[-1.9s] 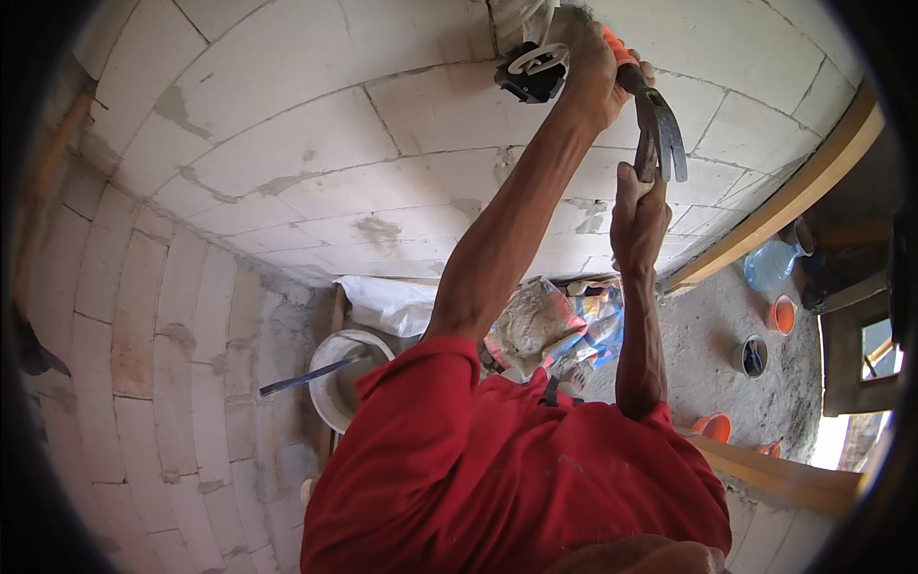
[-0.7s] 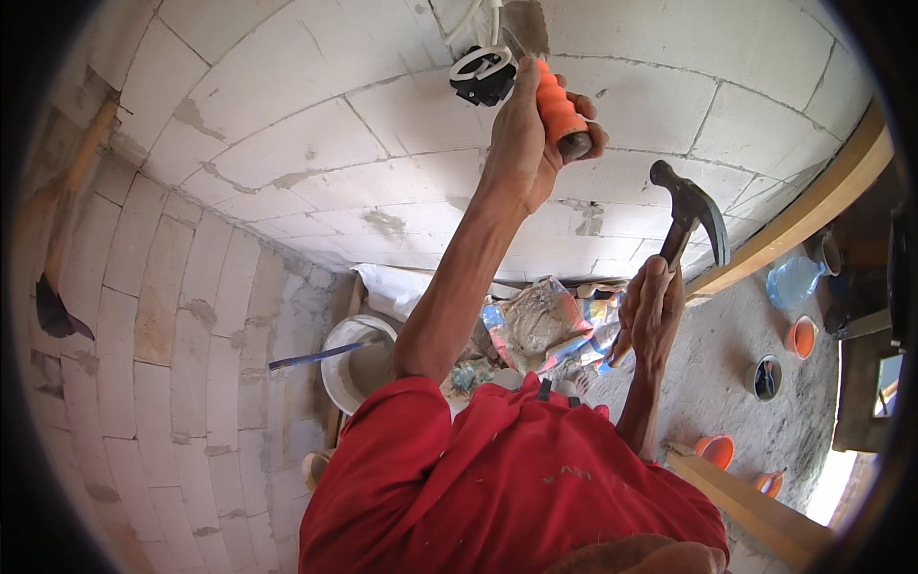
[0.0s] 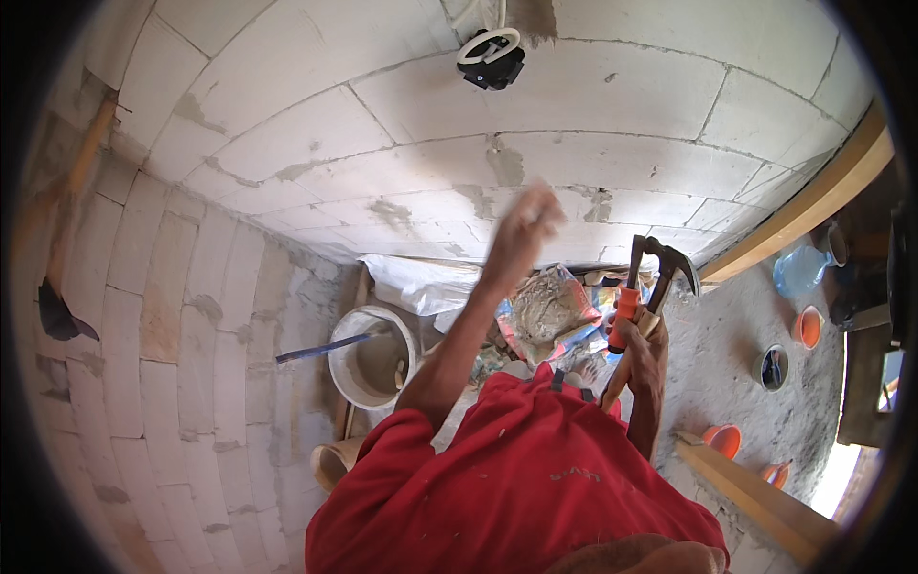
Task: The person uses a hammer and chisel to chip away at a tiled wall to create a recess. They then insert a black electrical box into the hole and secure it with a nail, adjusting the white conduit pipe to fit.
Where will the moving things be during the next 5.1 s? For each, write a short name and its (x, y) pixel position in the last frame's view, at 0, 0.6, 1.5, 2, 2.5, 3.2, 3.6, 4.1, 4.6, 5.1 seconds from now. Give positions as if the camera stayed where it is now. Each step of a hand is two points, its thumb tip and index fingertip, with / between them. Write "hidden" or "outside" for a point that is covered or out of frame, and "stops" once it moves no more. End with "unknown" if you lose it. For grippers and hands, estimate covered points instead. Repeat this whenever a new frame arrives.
claw hammer with wooden handle: (657, 298) (667, 322) (660, 309) (674, 300) (688, 287) (677, 277) (658, 275) (682, 295) (676, 305) (659, 305)
chisel with orange handle: (627, 301) (635, 326) (628, 319) (644, 312) (661, 300) (652, 293) (631, 291) (651, 313) (643, 319) (625, 315)
black electrical box: (492, 62) (501, 31) (511, 34) (515, 20) (509, 17) (509, 18) (513, 16) (523, 10) (532, 12) (548, 13)
coiled white cable: (489, 46) (492, 28) (515, 35) (513, 31) (519, 33) (518, 28) (524, 20) (543, 13) (542, 18) (554, 14)
left hand: (552, 203)/(549, 193) (507, 50)/(488, 38) (547, 54)/(477, 24) (554, 43)/(484, 20) (552, 39)/(460, 24) (541, 37)/(470, 8) (548, 32)/(476, 1) (562, 26)/(492, 2) (570, 28)/outside (584, 29)/outside
right hand: (623, 322)/(628, 305) (628, 350)/(634, 330) (626, 341)/(632, 322) (642, 333)/(646, 316) (662, 323)/(664, 306) (652, 313)/(654, 298) (635, 312)/(636, 295) (647, 335)/(653, 318) (635, 341)/(647, 322) (613, 333)/(630, 313)

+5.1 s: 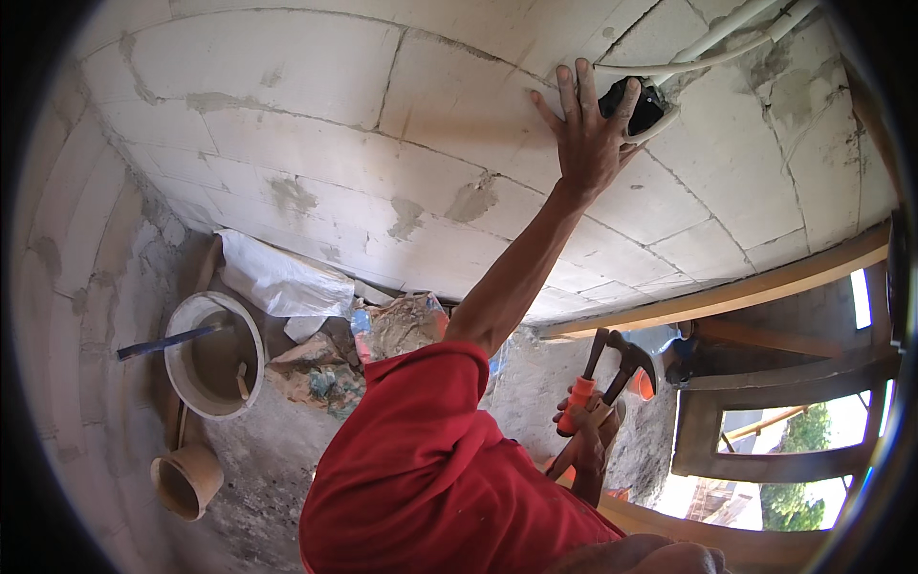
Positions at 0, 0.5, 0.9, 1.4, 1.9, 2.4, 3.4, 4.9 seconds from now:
claw hammer with wooden handle: (618, 385) (722, 209) (670, 125) (675, 124) (674, 135) (668, 143) (667, 129) (612, 186)
chisel with orange handle: (584, 387) (728, 182) (694, 131) (696, 134) (698, 138) (696, 137) (692, 136) hidden
black electrical box: (633, 108) (625, 101) (619, 98) (623, 98) (625, 101) (622, 107) (623, 99) (617, 117)
coiled white cable: (656, 125) (641, 119) (627, 116) (632, 115) (627, 110) (623, 114) (625, 110) (613, 118)
left hand: (647, 138)/(634, 83) (635, 132)/(619, 74) (631, 133)/(616, 76) (597, 109)/(575, 58) (619, 101)/(545, 29) (604, 77)/(533, 13) (631, 98)/(556, 20) (616, 76)/(551, 17)
right hand: (579, 404)/(582, 385) (694, 179)/(715, 176) (646, 129)/(685, 127) (640, 120)/(685, 128) (645, 120)/(687, 131) (646, 119)/(687, 128) (634, 122)/(675, 129) (647, 121)/(689, 148)

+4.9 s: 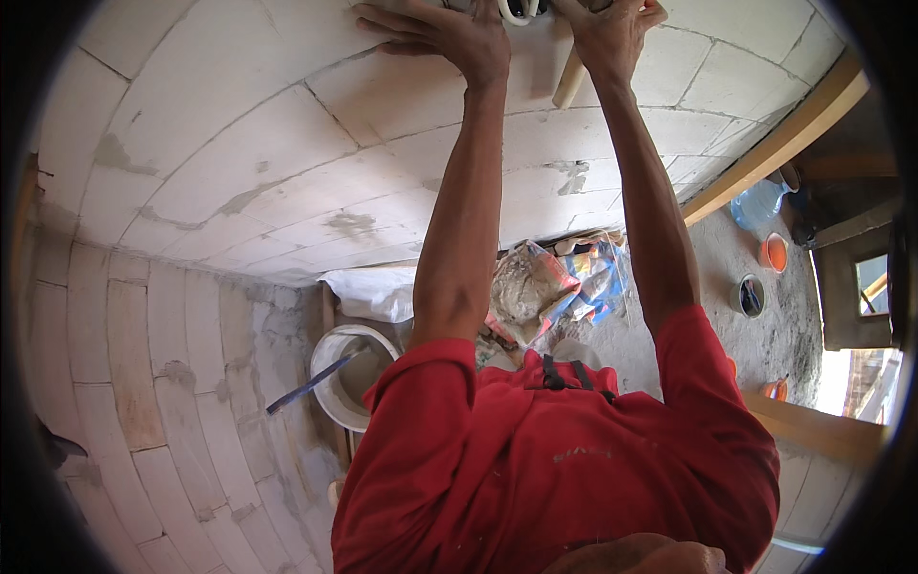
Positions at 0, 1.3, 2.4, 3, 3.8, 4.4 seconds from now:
claw hammer with wooden handle: (574, 69) (585, 18) (585, 14) (567, 70) (560, 73) (620, 112)
chisel with orange handle: hidden outside outside (619, 12) (611, 7) (652, 61)
black electrical box: (521, 7) outside outside (523, 2) (516, 2) (511, 4)
coiled white cable: (518, 10) outside outside (517, 7) (511, 6) (520, 13)
left hand: outside outside outside outside outside (492, 0)/outside
right hand: outside outside (565, 2)/outside (566, 7)/outside (562, 6)/outside (616, 83)/(631, 76)

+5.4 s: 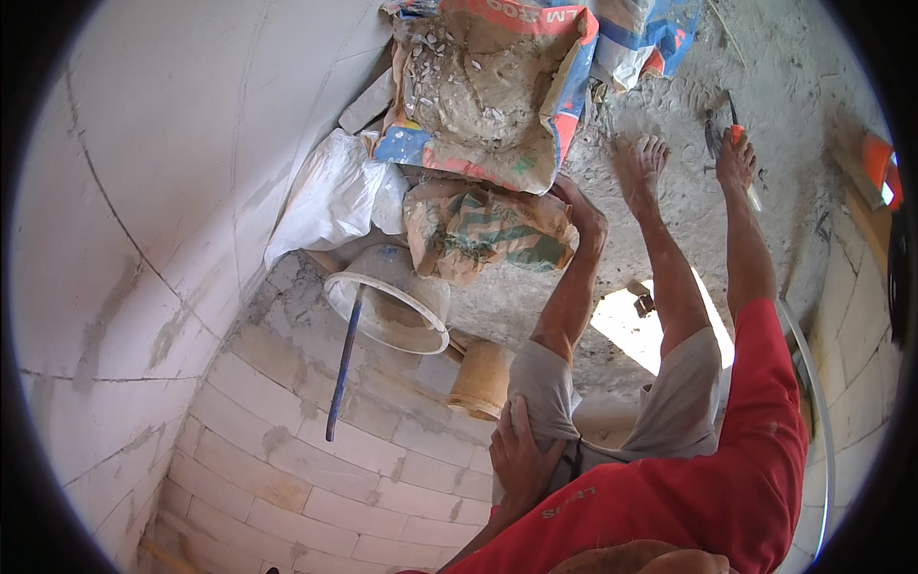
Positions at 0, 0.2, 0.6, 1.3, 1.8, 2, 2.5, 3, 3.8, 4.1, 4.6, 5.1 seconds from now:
claw hammer with wooden handle: (734, 161) (698, 139) (698, 139) hidden hidden hidden hidden hidden hidden hidden hidden hidden
left hand: (566, 436)/(521, 399) (561, 442)/(526, 406) (137, 555)/(116, 533) unknown
right hand: (726, 151)/(729, 128) (705, 163)/(708, 138) unknown

